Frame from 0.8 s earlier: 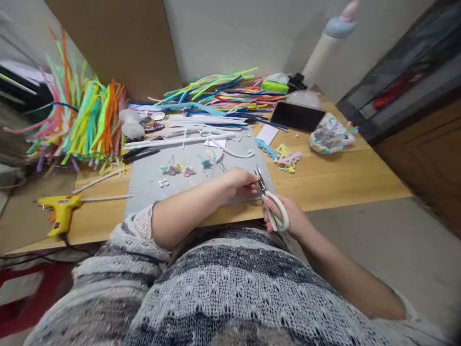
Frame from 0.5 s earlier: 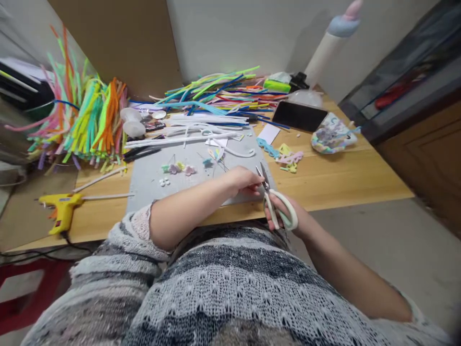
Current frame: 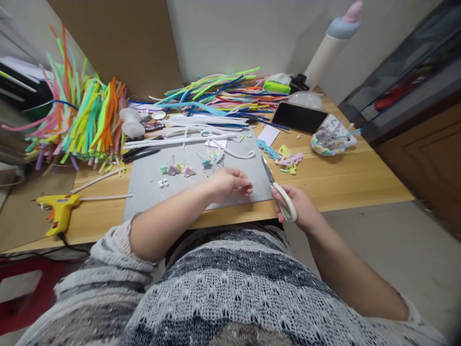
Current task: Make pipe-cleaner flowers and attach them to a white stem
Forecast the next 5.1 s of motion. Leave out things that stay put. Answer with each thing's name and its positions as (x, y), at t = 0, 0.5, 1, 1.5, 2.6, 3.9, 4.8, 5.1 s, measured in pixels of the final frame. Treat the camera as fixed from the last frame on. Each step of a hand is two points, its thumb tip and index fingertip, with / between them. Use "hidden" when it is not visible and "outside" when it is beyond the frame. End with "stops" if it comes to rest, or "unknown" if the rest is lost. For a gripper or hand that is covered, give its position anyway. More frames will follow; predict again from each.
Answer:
scissors with pale green handles: (278, 191) (261, 177) (259, 176) (260, 176) (258, 179) (275, 164) stops
left hand: (251, 184)/(247, 184) (163, 205)/(161, 205) (156, 205)/(157, 209) (157, 205)/(158, 210) (159, 206)/(159, 208) (159, 207)/(155, 204) (159, 206)/(157, 205) (160, 203)/(160, 206)
right hand: (267, 193)/(274, 199) (262, 181)/(264, 178) (261, 182)/(264, 177) (261, 182)/(263, 176) (261, 184)/(263, 180) (274, 171)/(279, 167) (280, 171)/(282, 166) (272, 172)/(271, 169)

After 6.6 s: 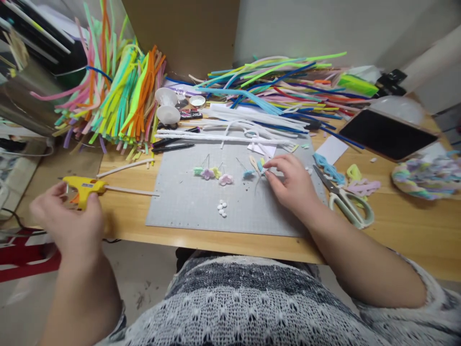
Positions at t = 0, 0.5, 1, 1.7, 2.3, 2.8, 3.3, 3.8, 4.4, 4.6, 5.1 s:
yellow hot glue gun: (85, 188) (86, 189) (82, 189) (105, 192) (156, 200) (158, 196) (152, 198) (149, 197) stops
small white pipe-cleaner bud: (224, 214) (224, 214) (224, 214) (224, 214) (224, 214) (224, 214) (224, 214) (227, 215) (246, 210) stops
left hand: (102, 196)/(72, 183) (99, 198)/(58, 196) (96, 198)/(78, 200) (97, 203)/(123, 196) (161, 217)/(168, 206) (165, 216)/(171, 204) (161, 215)/(167, 202) (161, 215)/(166, 199) (163, 215)/(167, 200) stops
right hand: (270, 173)/(264, 170) (251, 182)/(246, 166) (255, 185)/(248, 181) (225, 203)/(221, 207) (226, 220)/(226, 218) (228, 220)/(230, 217) (228, 218)/(230, 215) (229, 216)/(233, 217) (258, 206)/(255, 209) (250, 211)/(249, 214) (251, 209)/(250, 213)

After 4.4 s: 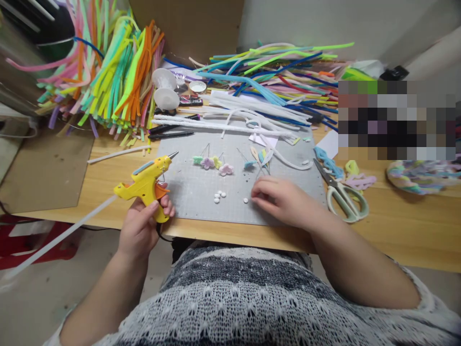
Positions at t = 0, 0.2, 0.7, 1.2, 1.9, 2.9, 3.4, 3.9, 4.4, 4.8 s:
yellow hot glue gun: (145, 182) (145, 182) (144, 183) (145, 186) (181, 202) (205, 218) (205, 218) (206, 219) (186, 213) (152, 178)
small white pipe-cleaner bud: (246, 200) (246, 200) (246, 201) (246, 199) (245, 198) (257, 204) (256, 206) (256, 204) (265, 195) (282, 173)
left hand: (160, 202)/(164, 188) (160, 202)/(163, 189) (160, 202)/(163, 191) (151, 205)/(164, 191) (186, 214)/(195, 210) (199, 229)/(209, 233) (200, 231)/(205, 233) (201, 230)/(210, 231) (185, 221)/(190, 215) (155, 196)/(150, 182)
right hand: (258, 196)/(255, 199) (250, 201)/(248, 204) (250, 200)/(250, 204) (249, 199)/(249, 202) (247, 199)/(249, 202) (257, 205)/(261, 209) (257, 206)/(261, 210) (256, 205)/(260, 209) (262, 195)/(266, 197) (277, 172)/(282, 174)

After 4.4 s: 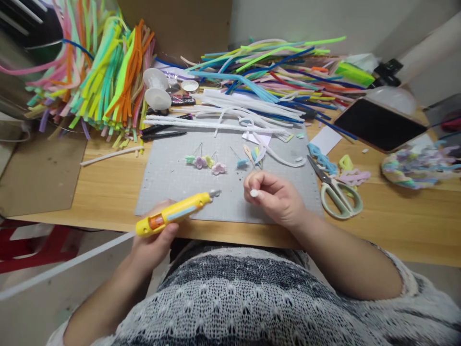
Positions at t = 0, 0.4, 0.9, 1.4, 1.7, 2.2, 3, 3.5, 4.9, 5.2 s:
yellow hot glue gun: (175, 213) (143, 179) (155, 182) (157, 188) stops
blue pipe-cleaner flower: (241, 164) (241, 164) (241, 164) (246, 160) (256, 159) (253, 178) (259, 177) (252, 178) (252, 184) (249, 191)
small white pipe-cleaner bud: (254, 193) (269, 170) (271, 159) (269, 158) (267, 174) (255, 181) (251, 178) (249, 176) (249, 181) (248, 181)
left hand: (175, 221)/(181, 215) (148, 197)/(143, 183) (148, 190)/(151, 186) (244, 161)/(244, 157) (260, 162)/(257, 157) (256, 184)/(256, 173) (260, 186)/(262, 172) (253, 184)/(252, 175) (260, 187)/(254, 181) (257, 198)/(255, 173)
right hand: (251, 194)/(255, 195) (266, 170)/(271, 172) (271, 161)/(275, 163) (272, 157)/(274, 161) (272, 176)/(275, 179) (264, 185)/(266, 192) (264, 183)/(267, 188) (263, 178)/(263, 180) (261, 183)/(263, 186) (260, 191)/(255, 191)

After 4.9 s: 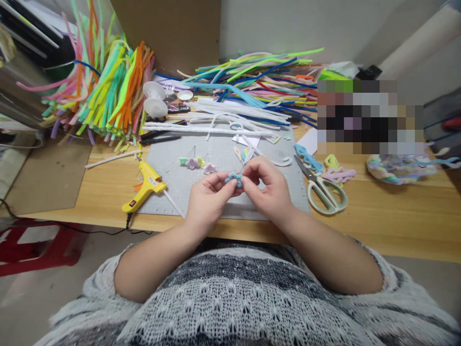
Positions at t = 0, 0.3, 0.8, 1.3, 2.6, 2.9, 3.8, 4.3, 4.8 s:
yellow hot glue gun: (149, 183) (149, 183) (149, 183) (149, 183) (149, 183) (149, 183) (147, 183) (147, 182) (111, 194)
blue pipe-cleaner flower: (235, 181) (233, 187) (229, 193) (231, 182) (232, 179) (233, 173) (223, 167) stops
small white pipe-cleaner bud: (235, 179) (234, 179) (233, 179) (232, 180) (232, 179) (230, 176) (223, 167) stops
small white pipe-cleaner bud: (207, 191) (207, 191) (207, 191) (207, 191) (207, 191) (207, 191) (207, 191) (207, 193) (222, 186)
left hand: (240, 182)/(237, 178) (240, 193)/(239, 171) (235, 199)/(240, 177) (237, 186)/(232, 180) (236, 184)/(231, 174) (180, 173)/(178, 163) (154, 200)/(144, 186) (148, 194)/(139, 181) (124, 203)/(146, 194)
right hand: (242, 179)/(244, 181) (242, 186)/(236, 185) (239, 190)/(234, 195) (245, 174)/(244, 183) (238, 180)/(238, 183) (238, 171)/(237, 172) (209, 192)/(209, 195) (214, 191)/(210, 194) (218, 188)/(223, 189)

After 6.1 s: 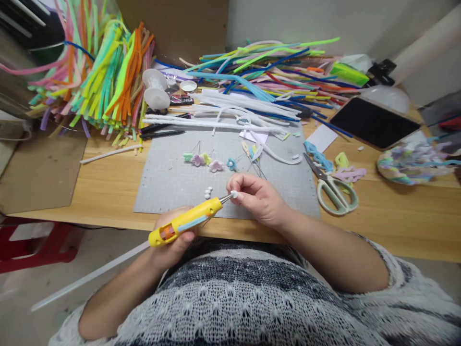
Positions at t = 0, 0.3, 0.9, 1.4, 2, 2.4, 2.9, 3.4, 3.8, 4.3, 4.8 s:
yellow hot glue gun: (187, 221) (186, 221) (160, 192) (146, 178) (147, 183) stops
pink pipe-cleaner flower: (215, 166) (215, 166) (215, 166) (215, 166) (219, 167) (233, 173) (240, 168) (244, 170) (244, 170) (235, 175) (233, 181)
small white pipe-cleaner bud: (234, 194) (235, 193) (244, 176) (244, 172) (243, 171) (243, 180) (242, 171) (244, 172) (244, 172) (236, 175) (234, 180)
right hand: (231, 195)/(236, 195) (231, 194)/(236, 194) (239, 178)/(243, 180) (241, 174)/(244, 175) (241, 174)/(244, 175) (242, 183)/(246, 186) (252, 175)/(251, 179) (251, 174)/(251, 179) (250, 174)/(248, 178) (248, 174)/(247, 174) (239, 178)/(243, 184)

